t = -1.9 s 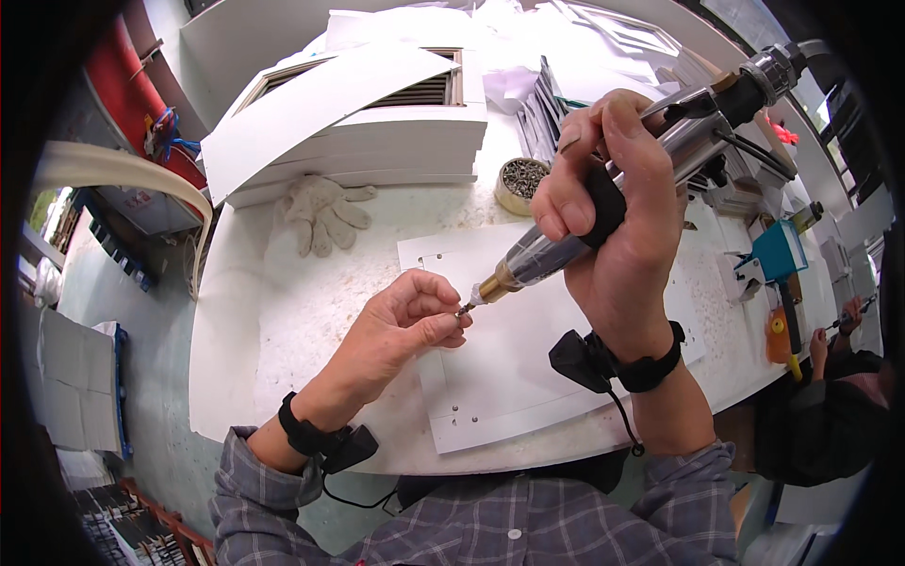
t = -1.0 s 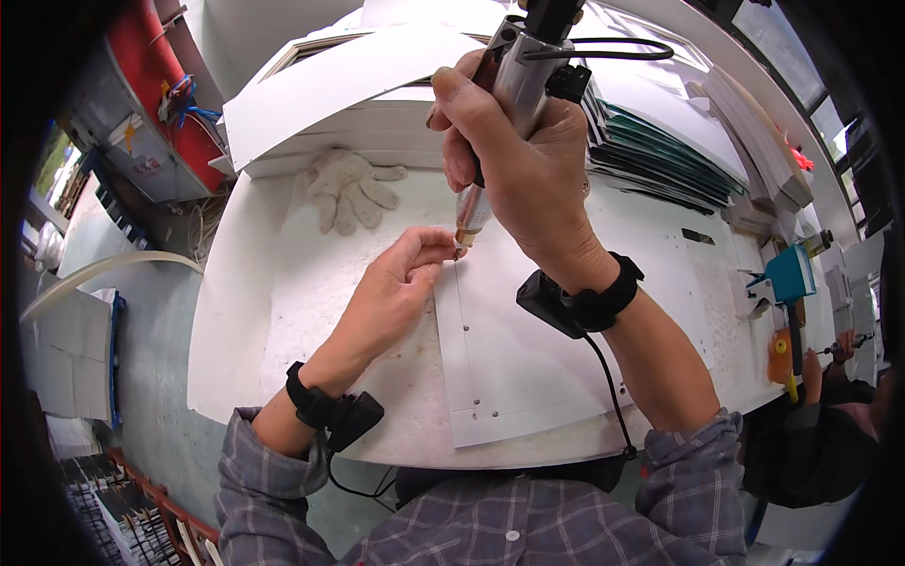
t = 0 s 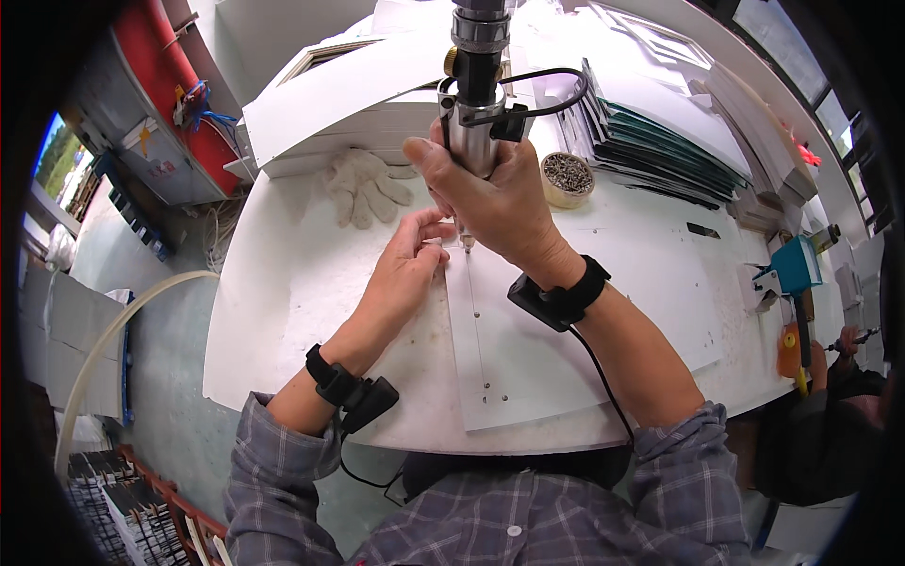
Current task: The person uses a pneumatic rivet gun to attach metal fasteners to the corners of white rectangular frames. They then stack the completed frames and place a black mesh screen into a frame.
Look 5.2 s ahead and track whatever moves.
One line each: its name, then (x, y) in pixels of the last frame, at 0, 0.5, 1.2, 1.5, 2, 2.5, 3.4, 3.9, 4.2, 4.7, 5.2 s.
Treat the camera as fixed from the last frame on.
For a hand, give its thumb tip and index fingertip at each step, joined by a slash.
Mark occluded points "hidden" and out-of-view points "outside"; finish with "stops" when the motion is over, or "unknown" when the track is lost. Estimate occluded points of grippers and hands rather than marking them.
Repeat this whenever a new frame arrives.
silver pneumatic screwdriver: (475, 120) (315, 183) (382, 205) (382, 205) (382, 205) (382, 205) (382, 205) (382, 205) hidden hidden hidden
white framed mirror panel: (566, 337) (566, 337) (566, 337) (566, 337) (566, 337) (566, 337) (585, 371) (586, 386) (656, 471) (676, 556) outside
spare metal screw: hidden hidden (627, 299) (627, 299) (617, 230) (602, 161) hidden hidden hidden hidden hidden
left hand: (437, 247)/(447, 216) (430, 248)/(443, 237) (429, 243)/(440, 233) (431, 242)/(442, 236) (434, 244)/(442, 238) (437, 244)/(445, 238) (440, 256)/(449, 234) (463, 269)/(467, 255) (589, 375)/(584, 336) (724, 503)/(728, 472) (722, 520)/(712, 505)
right hand: (410, 151)/(433, 167) (312, 217)/(332, 179) (528, 159)/(528, 147) (642, 296)/(650, 294) (627, 303)/(629, 294) (604, 166)/(605, 157) (678, 445)/(699, 425) (666, 456)/(652, 457) (670, 503)/(652, 497) outside outside

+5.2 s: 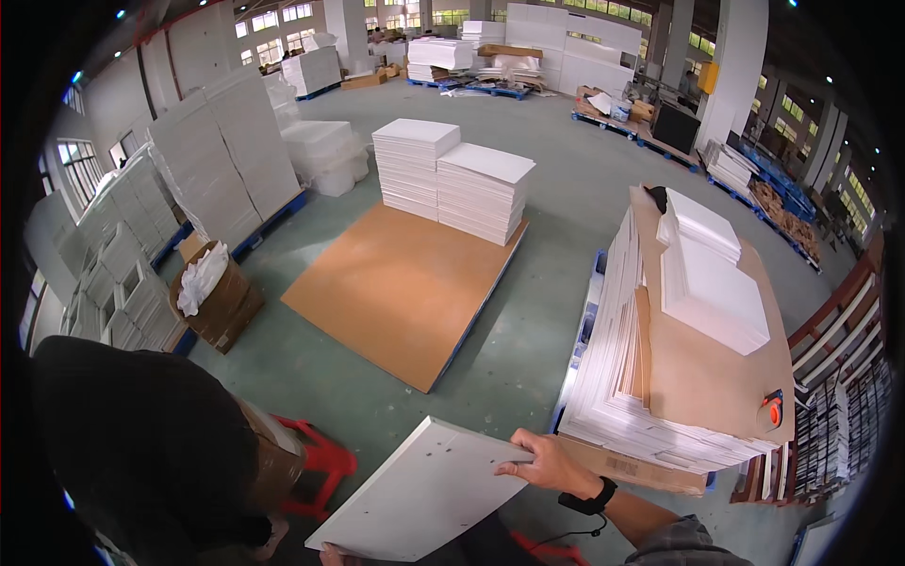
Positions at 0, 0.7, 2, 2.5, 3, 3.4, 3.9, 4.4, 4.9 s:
white framed mirror panel: (424, 495) (445, 313) (526, 175) (569, 169) (587, 167) (597, 158) (583, 163) (574, 164) (529, 165)
large white liner sheet: (486, 161) (486, 161) (486, 161) (486, 161) (486, 161) (483, 164) (480, 152) (477, 160) (462, 151)
left hand: (331, 545)/(331, 537) (373, 337)/(388, 345) (502, 171)/(506, 179) (506, 155)/(509, 166) (493, 197)/(488, 210) (496, 196)/(497, 203) (509, 176)/(493, 166) (504, 180)/(489, 170) (487, 159)/(478, 167)
right hand: (496, 474)/(514, 456) (587, 279)/(590, 221) (589, 152)/(575, 163) (625, 149)/(621, 156) (624, 132)/(623, 143) (628, 122)/(630, 133) (615, 126)/(616, 137) (608, 127)/(607, 139) (569, 135)/(568, 143)

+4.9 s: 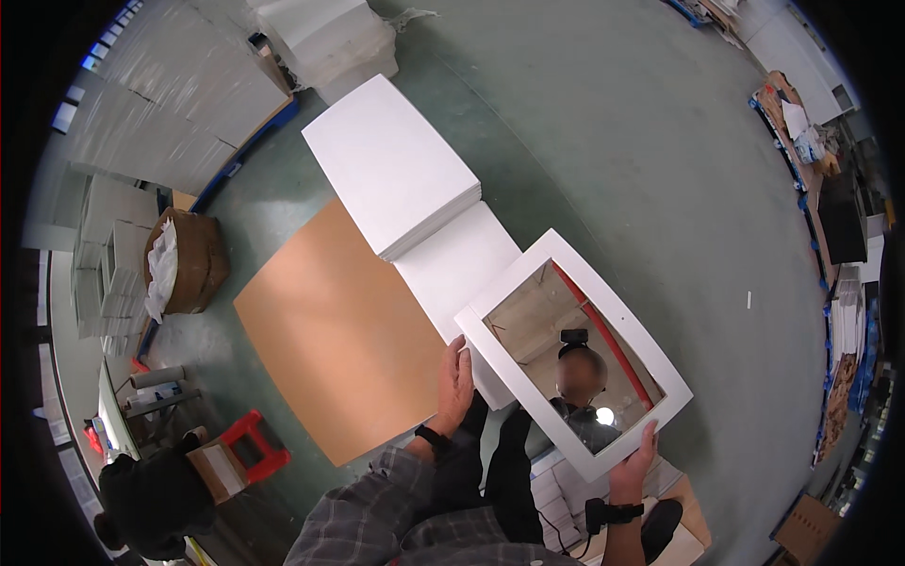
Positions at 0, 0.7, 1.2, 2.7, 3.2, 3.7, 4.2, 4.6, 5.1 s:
white framed mirror panel: (574, 354) (496, 312) (487, 306) (484, 302) (483, 309) (466, 333) (449, 343) (447, 354) (478, 305)
left hand: (473, 355)/(462, 337) (429, 312)/(416, 298) (426, 308)/(413, 293) (392, 301)/(414, 307) (412, 335)/(428, 332) (420, 383)/(449, 382) (416, 394)/(441, 391) (409, 399)/(433, 393) (411, 333)/(429, 331)
right hand: (656, 422)/(648, 414) (565, 380)/(561, 375) (550, 375)/(542, 373) (474, 227)/(484, 232) (553, 242)/(534, 264) (551, 311)/(541, 324) (553, 321)/(546, 332) (547, 329)/(544, 338) (559, 295)/(547, 306)

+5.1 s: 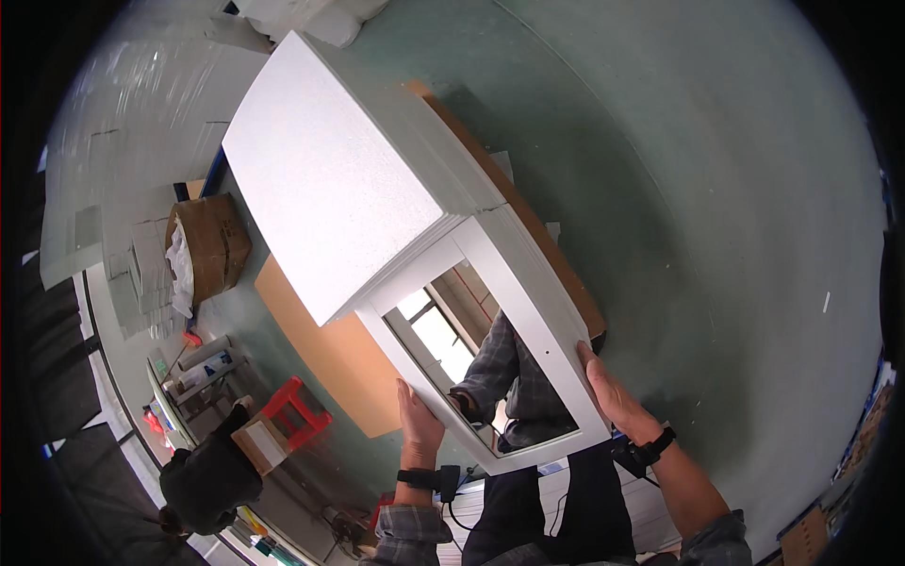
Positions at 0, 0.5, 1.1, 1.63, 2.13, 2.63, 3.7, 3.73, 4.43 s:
left hand: (400, 380)/(427, 369) (410, 352)/(418, 332) (328, 294)/(360, 269) (324, 257)/(358, 232) (335, 249)/(366, 227) (328, 289)/(356, 264) (449, 364)/(457, 343) (457, 373)/(464, 352) (516, 439)/(548, 423)
right hand: (593, 360)/(581, 344) (588, 313)/(582, 319) (544, 161)/(547, 176) (509, 117)/(501, 128) (505, 131)/(497, 124) (515, 119)/(512, 132) (533, 212)/(530, 231) (539, 219)/(537, 236) (612, 269)/(603, 291)

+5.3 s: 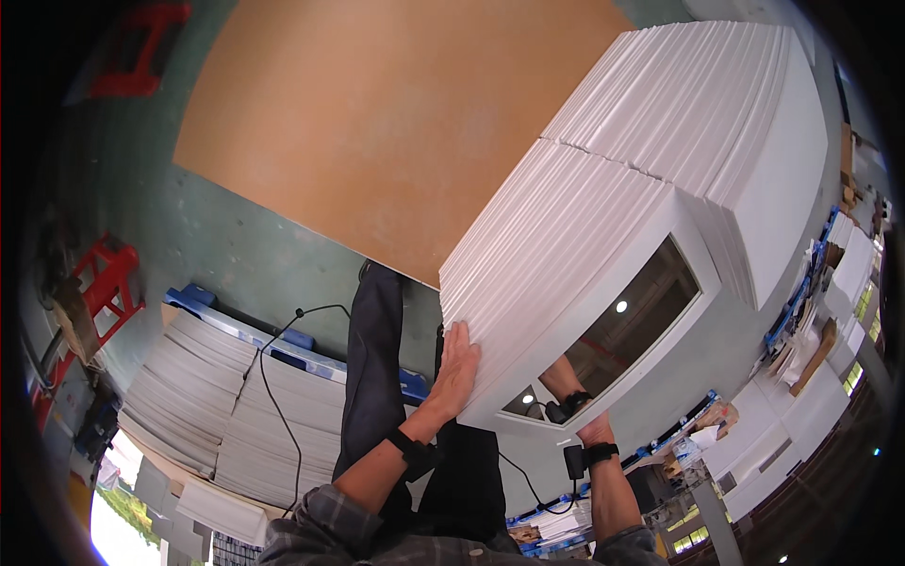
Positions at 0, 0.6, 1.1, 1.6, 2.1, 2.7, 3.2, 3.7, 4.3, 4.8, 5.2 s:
left hand: (474, 347)/(459, 324) (473, 344)/(458, 312) (519, 371)/(499, 319) (490, 372)/(468, 323) (365, 325)/(370, 307) (356, 404)/(356, 365) (347, 465)/(351, 436) (306, 452)/(305, 422) (351, 555)/(351, 541) (318, 565)/(334, 562) (300, 552)/(313, 553)
right hand: (595, 386)/(570, 383) (599, 372)/(582, 377) (645, 366)/(611, 360) (643, 397)/(617, 388) (568, 453)/(543, 439) (466, 478)/(441, 453) (491, 443)/(464, 408) (535, 406)/(499, 372) (313, 564)/(318, 561) (282, 555)/(281, 549) (267, 559)/(266, 546)

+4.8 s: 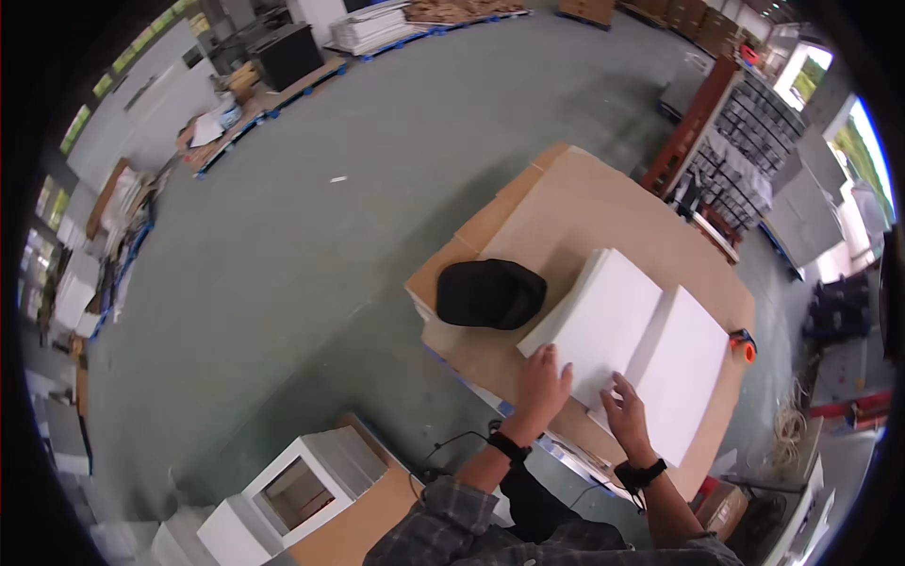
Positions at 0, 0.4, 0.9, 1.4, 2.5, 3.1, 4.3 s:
small white cover sheet: (605, 325) (631, 320) (439, 344) (298, 473) (297, 490) stops
left hand: (569, 365)/(553, 345) (593, 364)/(584, 345) (480, 429)/(484, 416) (331, 496)/(309, 487) (324, 502)/(295, 496) (352, 489)/(334, 474) (663, 433)/(659, 407)
right hand: (605, 393)/(617, 373) (632, 395)/(635, 380) (517, 426)/(515, 420) (347, 462)/(358, 463) (425, 463)/(433, 464) (459, 473)/(466, 473) (712, 448)/(711, 443)

